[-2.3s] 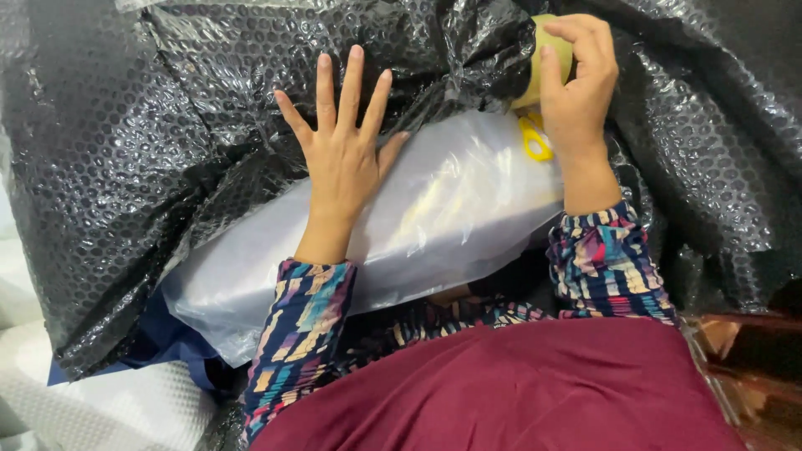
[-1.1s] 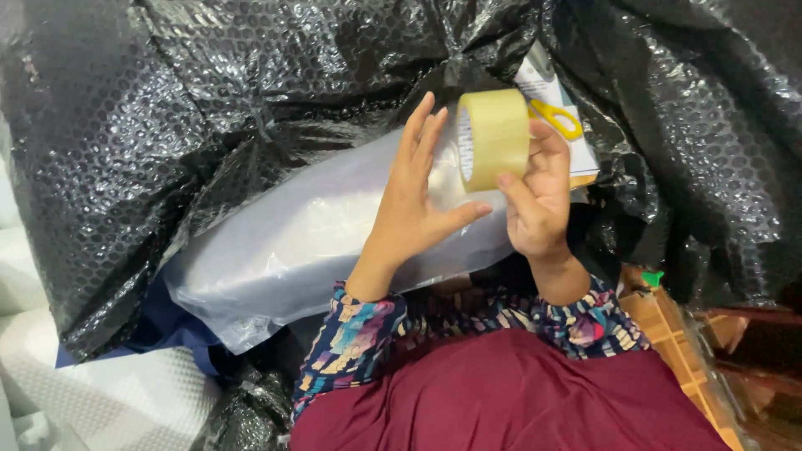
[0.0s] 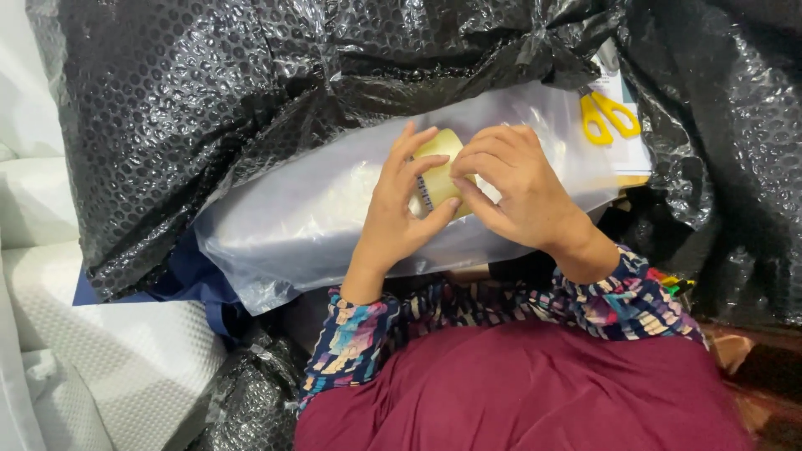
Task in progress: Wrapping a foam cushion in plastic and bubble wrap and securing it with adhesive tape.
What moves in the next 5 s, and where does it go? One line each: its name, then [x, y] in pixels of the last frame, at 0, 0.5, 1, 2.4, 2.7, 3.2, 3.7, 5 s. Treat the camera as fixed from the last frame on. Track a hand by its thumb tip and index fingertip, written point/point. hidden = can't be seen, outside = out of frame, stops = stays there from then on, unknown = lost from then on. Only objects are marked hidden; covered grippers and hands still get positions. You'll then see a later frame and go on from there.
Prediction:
yellow-handled scissors: [603, 110] [603, 110] [603, 110] [603, 110] [596, 114] [621, 138] [555, 173] [526, 161]
left hand: [461, 201]/[448, 161] [456, 188]/[442, 150] [461, 204]/[437, 143] [427, 157]/[448, 152] [433, 158]/[455, 152] [443, 159]/[452, 147] [445, 164]/[457, 152] [446, 169]/[461, 154]
right hand: [453, 176]/[452, 175] [454, 163]/[456, 148] [455, 148]/[464, 129] [568, 99]/[582, 97] [606, 124]/[610, 124] [634, 157]/[641, 165] [583, 197]/[546, 169] [553, 171]/[516, 153]

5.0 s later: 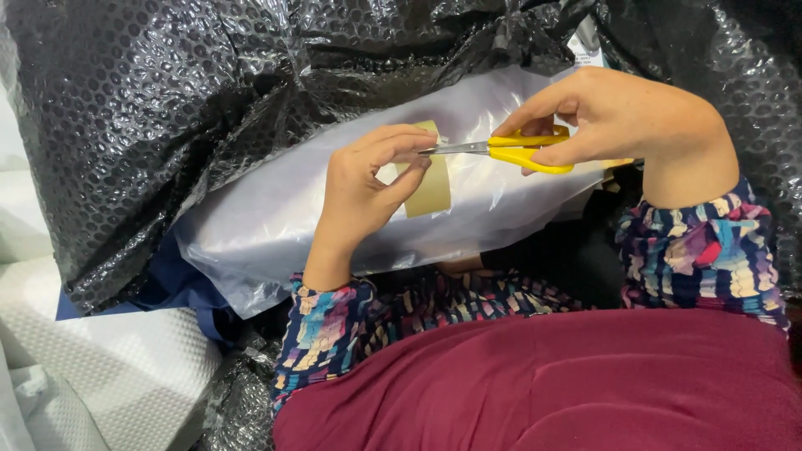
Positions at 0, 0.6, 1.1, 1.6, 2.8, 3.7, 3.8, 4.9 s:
roll of clear packing tape: [426, 170] [424, 170] [424, 171] [423, 172] [611, 112] [612, 34] stops
yellow-handled scissors: [504, 149] [497, 150] [489, 150] [490, 154] hidden [597, 98] stops
cut strip of clear tape: hidden hidden hidden [405, 158] [619, 73] [564, 74] [563, 80] [393, 146]
left hand: [424, 162]/[437, 145] [425, 162]/[438, 146] [427, 161]/[438, 148] [426, 162]/[426, 108] [625, 73]/outside [527, 93]/[559, 53] [513, 101]/[557, 68] [406, 230]/[402, 168]
right hand: [534, 158]/[496, 141] [534, 157]/[490, 141] [521, 158]/[482, 138] [516, 163]/[483, 148] [615, 131]/[607, 111] [629, 56]/outside [600, 77]/[638, 53] [397, 122]/[393, 129]

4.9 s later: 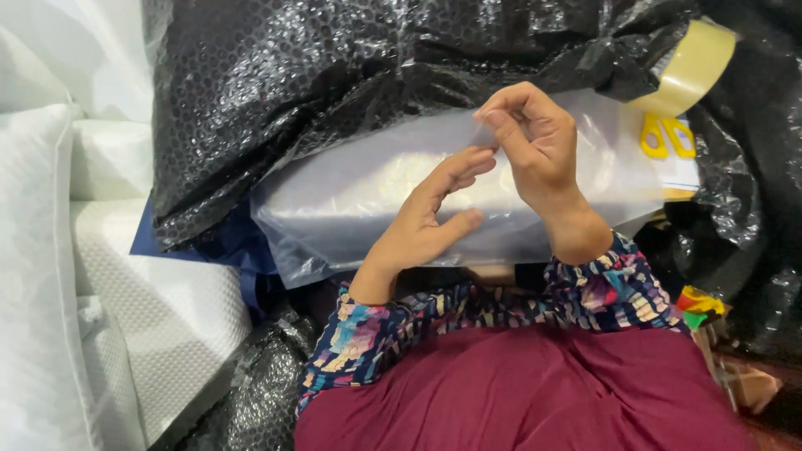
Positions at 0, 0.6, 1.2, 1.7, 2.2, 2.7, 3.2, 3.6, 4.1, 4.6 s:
black bubble wrap around a cushion: [388, 60] [393, 55] [399, 51] [381, 58] [381, 53] [388, 53] [378, 57] [369, 59] [370, 59] [376, 56]
cut strip of clear tape: [484, 133] [336, 141] hidden hidden hidden hidden hidden hidden hidden hidden
left hand: [482, 211]/[488, 153] [255, 191]/[246, 163] [238, 136]/[227, 128] [160, 226]/[177, 183] [155, 195]/[176, 194] [143, 177]/[165, 188] [142, 243]/[133, 248] [232, 189]/[137, 198] [241, 210]/[167, 227] [244, 191]/[195, 174]
right hand: [491, 112]/[485, 118] [339, 123]/[326, 115] [281, 182]/[253, 154] [284, 171]/[250, 141] [278, 170]/[251, 144] [270, 197]/[239, 177] [281, 175]/[241, 150] [263, 187]/[233, 165] [254, 219]/[223, 202] [254, 195]/[210, 200]

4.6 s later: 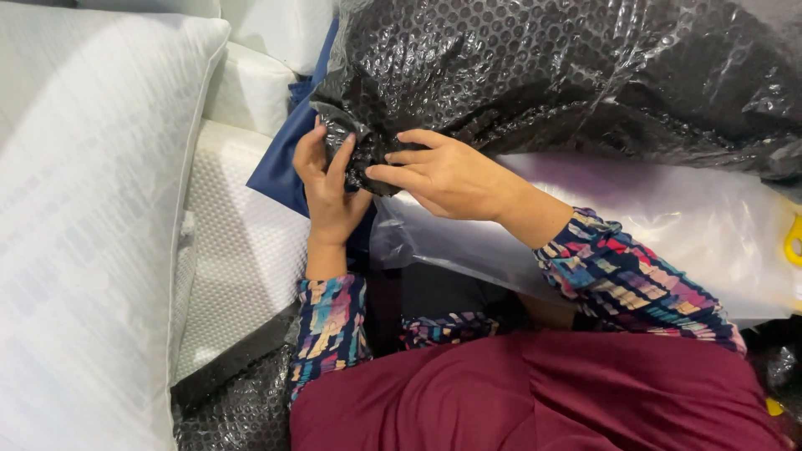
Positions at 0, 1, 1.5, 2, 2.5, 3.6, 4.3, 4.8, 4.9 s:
black bubble wrap around a cushion: [558, 78] [578, 76] [576, 74] [567, 73] [561, 77] [536, 74] [537, 75] [542, 76] [546, 75]
cut strip of clear tape: hidden [486, 134] [447, 117] [410, 101] [400, 80] [363, 64] [369, 64] stops
left hand: [376, 164]/[350, 134] [353, 68]/[350, 86] [338, 95]/[323, 80] [338, 74]/[335, 74] [362, 72]/[355, 67] [355, 67]/[354, 67] stops
right hand: [403, 175]/[367, 167] [497, 112]/[500, 95] [396, 145]/[383, 109] [431, 75]/[413, 83] [409, 58]/[399, 48] [364, 61]/[379, 73] [387, 114]/[385, 91] [389, 69]/[372, 68] [386, 58]/[379, 60]

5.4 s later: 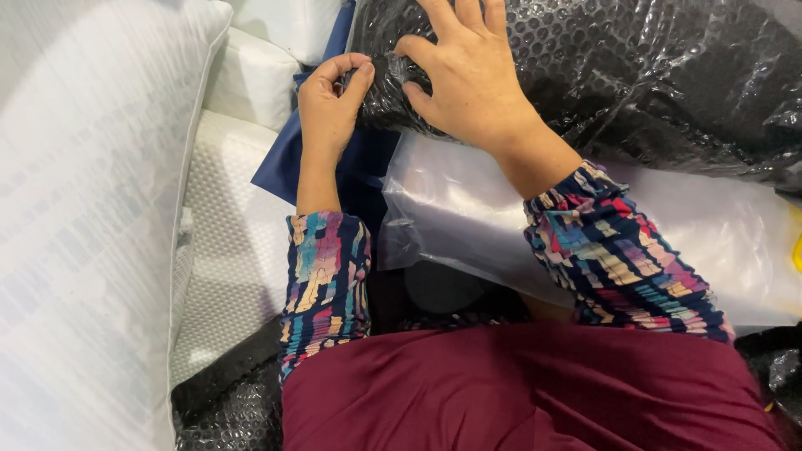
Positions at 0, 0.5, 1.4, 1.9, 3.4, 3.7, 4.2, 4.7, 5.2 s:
roll of clear packing tape: hidden hidden outside outside [648, 245] [652, 248] [655, 244] [650, 238] [653, 244]
black bubble wrap around a cushion: [570, 81] [574, 82] [624, 100] stops
left hand: [370, 67]/[371, 63] [398, 92]/[371, 57] [407, 85]/[383, 34] [509, 105]/[476, 37] [683, 288]/[716, 224] [687, 294]/[720, 228] [685, 286]/[716, 218] [675, 283]/[707, 214] [695, 232]/[688, 231]
right hand: [406, 76]/[407, 50] [423, 78]/[401, 39] [580, 79]/[587, 51] outside [679, 279]/[701, 261] [704, 263]/[705, 266] [735, 249]/[729, 249] [739, 234]/[728, 237] [735, 236]/[718, 226]

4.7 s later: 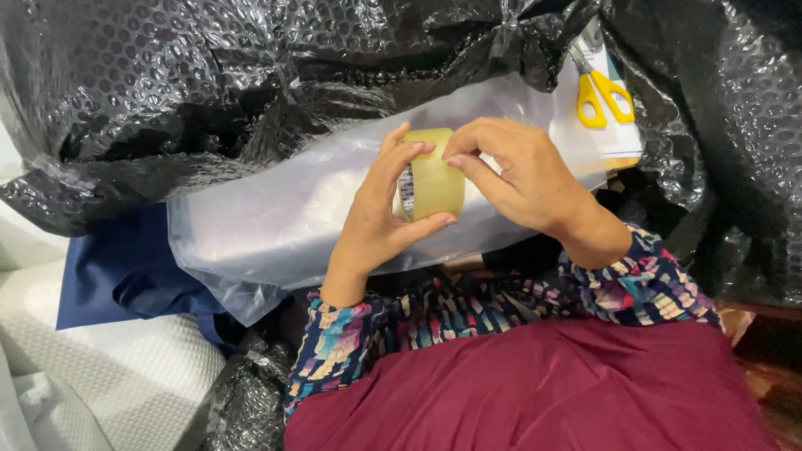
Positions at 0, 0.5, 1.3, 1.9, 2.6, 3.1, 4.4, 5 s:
yellow-handled scissors: [599, 89] [599, 89] [599, 89] [599, 89] [599, 89] [599, 89] [651, 182] [512, 156]
left hand: [458, 215]/[425, 144] [428, 166]/[424, 168] [412, 153]/[410, 161] [418, 155]/[405, 154] [416, 170]/[420, 178] [423, 169]/[418, 146] [429, 171]/[426, 144] [427, 172]/[427, 144]
right hand: [453, 152]/[448, 159] [445, 158]/[429, 156] [440, 204]/[446, 122] [437, 141]/[437, 144] [434, 145]/[438, 146] [468, 148]/[470, 119] [653, 208]/[673, 148] [535, 185]/[517, 139]

